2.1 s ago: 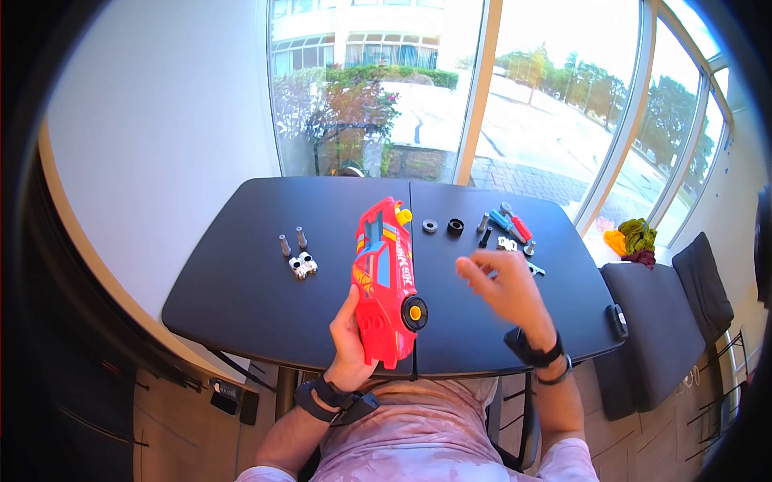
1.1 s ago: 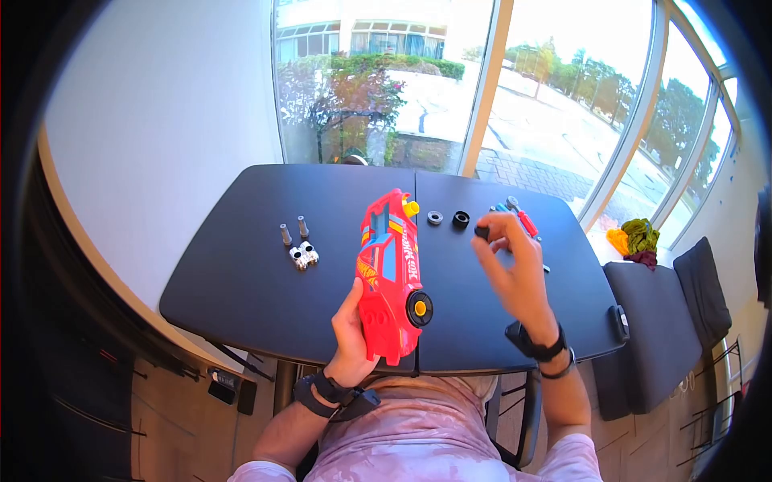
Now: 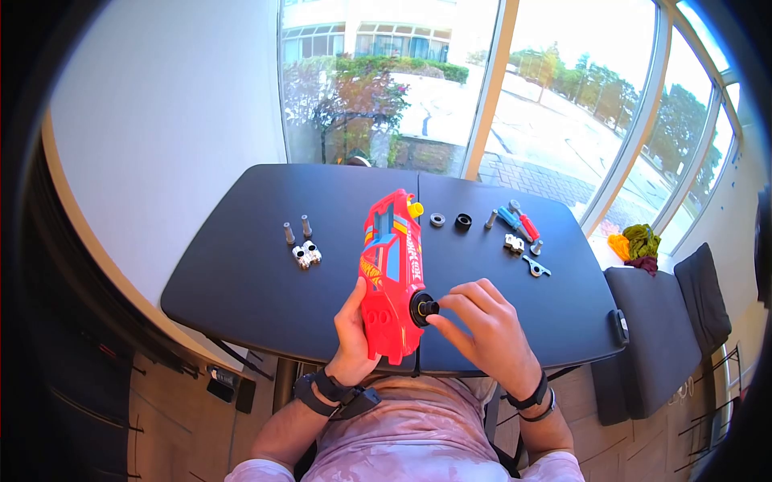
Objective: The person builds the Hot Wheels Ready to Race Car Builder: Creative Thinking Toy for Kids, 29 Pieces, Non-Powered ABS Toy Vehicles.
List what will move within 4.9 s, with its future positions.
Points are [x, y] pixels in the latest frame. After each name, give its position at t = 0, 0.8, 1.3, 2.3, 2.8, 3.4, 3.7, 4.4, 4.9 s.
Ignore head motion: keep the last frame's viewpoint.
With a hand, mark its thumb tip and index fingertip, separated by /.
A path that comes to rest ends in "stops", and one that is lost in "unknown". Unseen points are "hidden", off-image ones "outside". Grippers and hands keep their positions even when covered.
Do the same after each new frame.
black toy tire: [463, 222] [463, 222] [463, 222] [463, 222] [463, 222] [463, 222] [463, 222] [436, 200] [419, 208]
right hand: [439, 319]/[445, 302] [426, 320]/[449, 311] [427, 320]/[451, 318] [436, 325]/[447, 313] [432, 328]/[442, 312] [459, 277]/[476, 284] [464, 232]/[466, 206] [440, 213]/[441, 184] [446, 197]/[457, 217]

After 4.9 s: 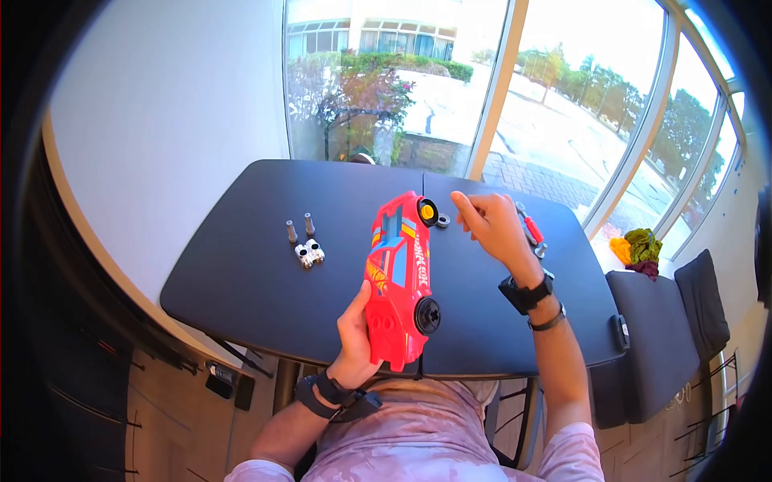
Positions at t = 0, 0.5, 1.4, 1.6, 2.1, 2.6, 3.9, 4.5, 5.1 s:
gray plastic bolt: [497, 222] [497, 222] hidden hidden hidden hidden [465, 197] [441, 209] [444, 210]
right hand: [454, 201]/[464, 222] [447, 233]/[438, 219] [440, 227]/[431, 196] [439, 227]/[430, 196] [441, 225]/[430, 198] [440, 223]/[437, 205] [464, 199]/[473, 190] [453, 218]/[456, 208] [450, 220]/[456, 211]

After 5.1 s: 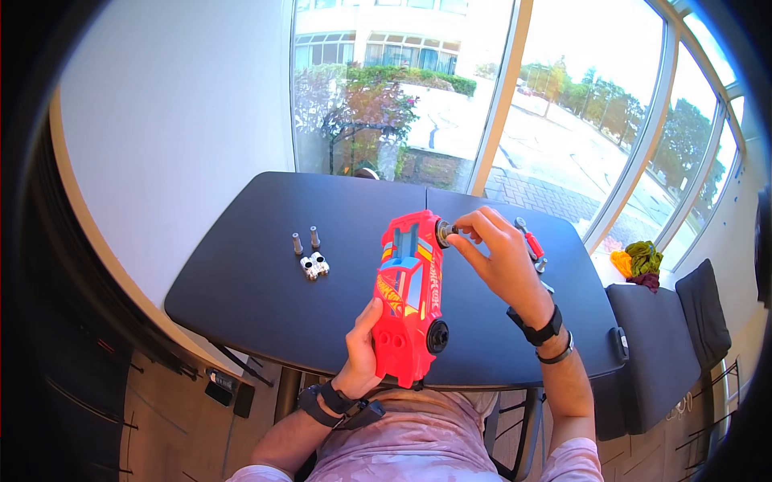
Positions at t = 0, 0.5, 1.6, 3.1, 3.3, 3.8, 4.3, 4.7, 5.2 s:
red toy car body: [409, 296] [412, 298] [413, 300] [409, 292] [420, 294] [441, 295] stops
black plastic bolt: [443, 337] [446, 342] [448, 343] [453, 326] hidden hidden hidden hidden hidden
chrome engine with two holes: [315, 265] [315, 265] [315, 265] [315, 265] [315, 265] [315, 265] [322, 272] [426, 330] [446, 331]
left hand: [372, 296]/[404, 289] [377, 297]/[408, 288] [379, 299]/[409, 288] [381, 301]/[398, 286] [396, 303]/[403, 281] [324, 262]/[317, 257] [318, 270]/[316, 264] [414, 333]/[413, 319] [441, 338]/[439, 324]
right hand: [456, 239]/[462, 230] [460, 245]/[472, 240] [457, 243]/[470, 240] [435, 336]/[440, 308] [443, 331]/[445, 305] [472, 321]/[456, 306] stops

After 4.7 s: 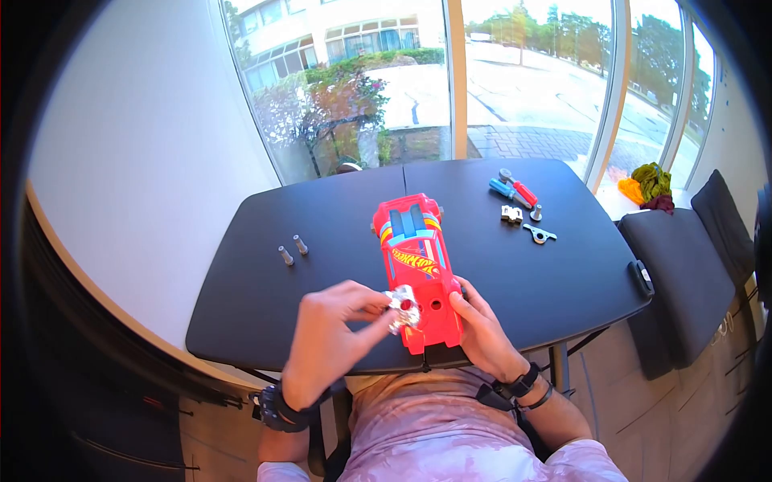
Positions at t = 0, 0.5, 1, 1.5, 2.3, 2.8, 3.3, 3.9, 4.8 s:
chrome engine with two holes: [403, 310] [427, 306] [429, 302] [429, 301] [430, 300] [432, 300] [432, 300] [429, 301] hidden
gray plastic bolt: [300, 245] [300, 245] hidden hidden [415, 292] [421, 299] stops
left hand: [389, 315]/[386, 302] [422, 314]/[417, 301] [315, 239]/[316, 225] [303, 240]/[310, 237] [408, 300]/[408, 287] [423, 311]/[419, 293] [429, 319]/[429, 289] stops

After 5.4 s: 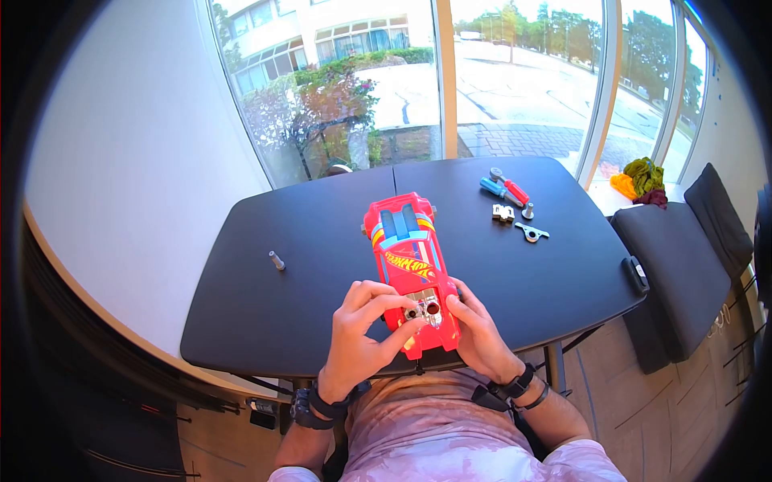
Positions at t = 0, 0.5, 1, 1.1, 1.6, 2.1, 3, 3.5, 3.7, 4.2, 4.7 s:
gray plastic bolt: [276, 260] [276, 260] [276, 260] [276, 260] [276, 260] [307, 268] [397, 287] [411, 296] [417, 300] [430, 308] [428, 308]
left hand: [415, 322]/[412, 300] [419, 326]/[413, 305] [414, 324]/[408, 303] [413, 324]/[408, 303] [360, 279]/[359, 251] [280, 271]/[283, 265] [394, 298]/[390, 279] [434, 320]/[429, 309] [438, 319]/[433, 303] [440, 326]/[439, 300] [434, 325]/[435, 294]

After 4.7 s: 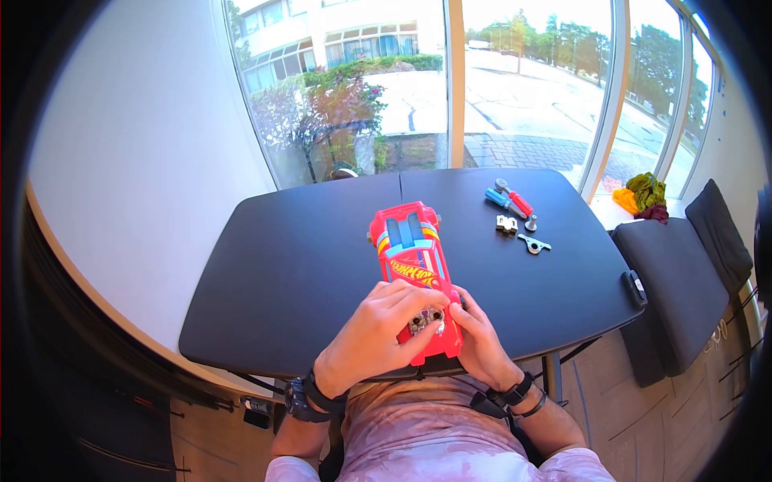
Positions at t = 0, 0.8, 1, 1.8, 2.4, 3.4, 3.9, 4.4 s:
chrome exhaust pipe piece: [507, 224] [507, 224] [507, 224] [507, 224] [507, 224] [507, 224] [505, 224] [460, 195]
left hand: [438, 333]/[442, 303] [441, 327]/[445, 292] [442, 329]/[447, 293] [439, 328]/[433, 309] [413, 290]/[375, 239] [380, 297]/[396, 283] stops
right hand: [455, 303]/[440, 286] [454, 303]/[439, 286] [453, 302]/[438, 286] [453, 303]/[439, 286] [455, 302]/[440, 286] [481, 272]/[479, 260] [518, 227]/[517, 224] [477, 209]/[479, 206]

